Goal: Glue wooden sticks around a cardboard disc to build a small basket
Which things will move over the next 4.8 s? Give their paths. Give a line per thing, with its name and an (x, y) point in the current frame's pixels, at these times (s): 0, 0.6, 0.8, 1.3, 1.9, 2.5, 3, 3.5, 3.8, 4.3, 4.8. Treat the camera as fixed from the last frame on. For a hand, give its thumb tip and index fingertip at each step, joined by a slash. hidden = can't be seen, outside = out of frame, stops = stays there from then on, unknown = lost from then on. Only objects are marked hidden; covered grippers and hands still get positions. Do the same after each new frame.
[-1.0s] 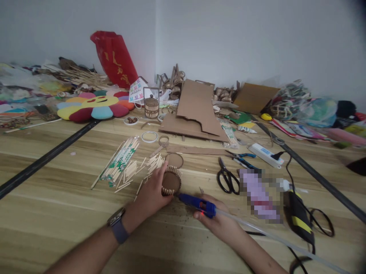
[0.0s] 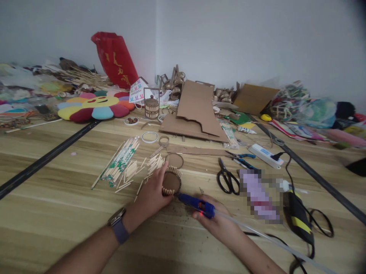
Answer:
small stick-and-cardboard basket: (172, 181) (171, 181) (171, 181) (172, 182) (173, 184) (170, 180) (162, 168) (161, 169) (168, 177) (175, 187) (174, 189)
blue hot glue gun: (198, 204) (198, 205) (198, 204) (198, 206) (208, 196) (208, 183) (206, 185) stops
left hand: (168, 192)/(168, 161) (168, 192)/(168, 161) (168, 192)/(168, 162) (168, 192)/(168, 162) (170, 196)/(170, 164) (170, 193)/(163, 158) (165, 180)/(151, 149) (165, 181)/(151, 149) (169, 190)/(162, 156) (171, 202)/(174, 168) (171, 205)/(176, 169)
right hand: (191, 212)/(194, 211) (191, 211)/(196, 211) (191, 211)/(196, 211) (190, 211)/(195, 211) (199, 199)/(200, 201) (209, 188)/(212, 192) (144, 226)/(141, 219) (135, 232)/(137, 227) (175, 222)/(164, 224) (185, 199)/(182, 201) (189, 208)/(183, 203)

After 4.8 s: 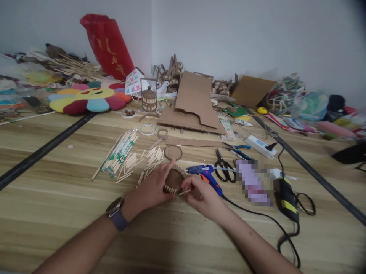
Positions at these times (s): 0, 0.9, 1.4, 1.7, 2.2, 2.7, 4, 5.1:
small stick-and-cardboard basket: (174, 179) (175, 178) (175, 179) (175, 180) (174, 179) (171, 175) (174, 170) (177, 197)
blue hot glue gun: (205, 173) (205, 173) (205, 173) (205, 173) (205, 172) (213, 169) (219, 167) (212, 171)
short wooden stick: (185, 192) (178, 191) (177, 192) hidden hidden hidden hidden hidden
left hand: (170, 194)/(175, 160) (171, 193)/(176, 160) (173, 194)/(176, 160) (172, 197)/(175, 160) (172, 192)/(175, 161) (170, 187)/(171, 157) (167, 172)/(164, 153) (151, 192)/(150, 167)
right hand: (188, 195)/(183, 191) (180, 190)/(173, 190) (177, 191)/(173, 193) (191, 186)/(186, 184) (207, 181)/(208, 178) (211, 179)/(210, 175) (211, 172)/(214, 175) (206, 176)/(211, 175)

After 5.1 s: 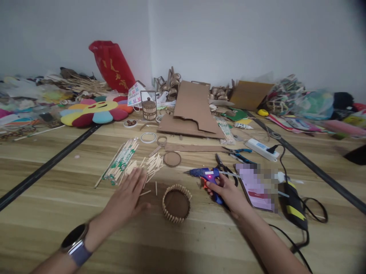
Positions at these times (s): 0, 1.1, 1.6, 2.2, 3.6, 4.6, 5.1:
small stick-and-cardboard basket: (176, 203) (176, 203) (177, 205) (170, 195) (164, 180) stops
blue hot glue gun: (208, 176) (216, 172) (215, 170) (216, 175) (199, 195) (194, 197) (193, 197)
pile of short wooden sticks: (148, 165) (175, 158) (176, 162) stops
round cardboard lid with rim: (172, 158) (187, 150) stops
left hand: (150, 200)/(149, 174) (185, 173)/(192, 170) (179, 232)/(177, 181) (170, 209)/(170, 174) (166, 191)/(159, 160) stops
right hand: (204, 181)/(210, 180) (212, 174)/(215, 175) (212, 174)/(216, 171) (207, 182)/(212, 174) (194, 202)/(193, 200) (190, 202)/(189, 201) (189, 201)/(189, 201)

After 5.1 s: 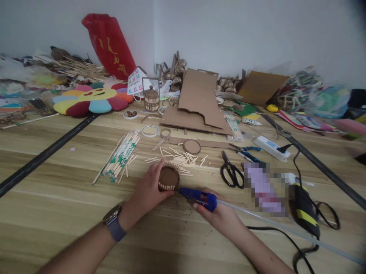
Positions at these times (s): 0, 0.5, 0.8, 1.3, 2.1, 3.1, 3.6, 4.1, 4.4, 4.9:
blue hot glue gun: (200, 198) (200, 198) (201, 197) (212, 205) (197, 215) stops
right hand: (195, 201)/(194, 201) (195, 201)/(195, 201) (195, 201)/(195, 202) (210, 205)/(216, 215) (187, 175)/(182, 175) (187, 188)/(182, 190) (178, 190)/(174, 190) stops

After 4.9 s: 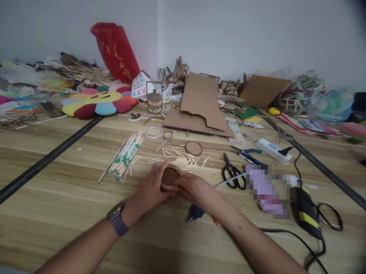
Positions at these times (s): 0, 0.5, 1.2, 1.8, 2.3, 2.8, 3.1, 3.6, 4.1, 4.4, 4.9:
blue hot glue gun: (197, 212) (207, 204) (206, 199) (206, 192) (201, 194) (199, 196) (199, 196) (198, 196) (207, 193) (201, 213) (201, 216)
right hand: (179, 188)/(175, 189) (216, 211)/(221, 211) (216, 206)/(217, 200) (199, 203)/(196, 203) (197, 202)/(193, 202) (194, 202)/(191, 199) (194, 202)/(190, 197) (194, 202)/(191, 197) (203, 200)/(202, 208) (205, 207)/(217, 220) (189, 177)/(184, 177)

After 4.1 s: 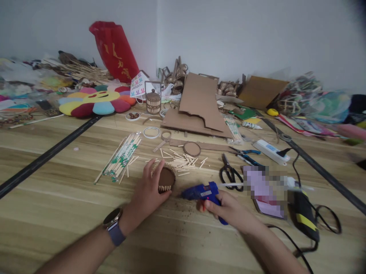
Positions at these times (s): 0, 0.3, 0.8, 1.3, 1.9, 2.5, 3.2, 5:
blue hot glue gun: (205, 194) (198, 215) (198, 217) (198, 217) (198, 217) (198, 217) (198, 217) hidden
right hand: (200, 201)/(199, 209) (203, 208)/(215, 221) (186, 177)/(182, 177) (188, 174)/(184, 173) (188, 178)/(185, 178) (181, 188)/(174, 191) (175, 188)/(170, 189) unknown

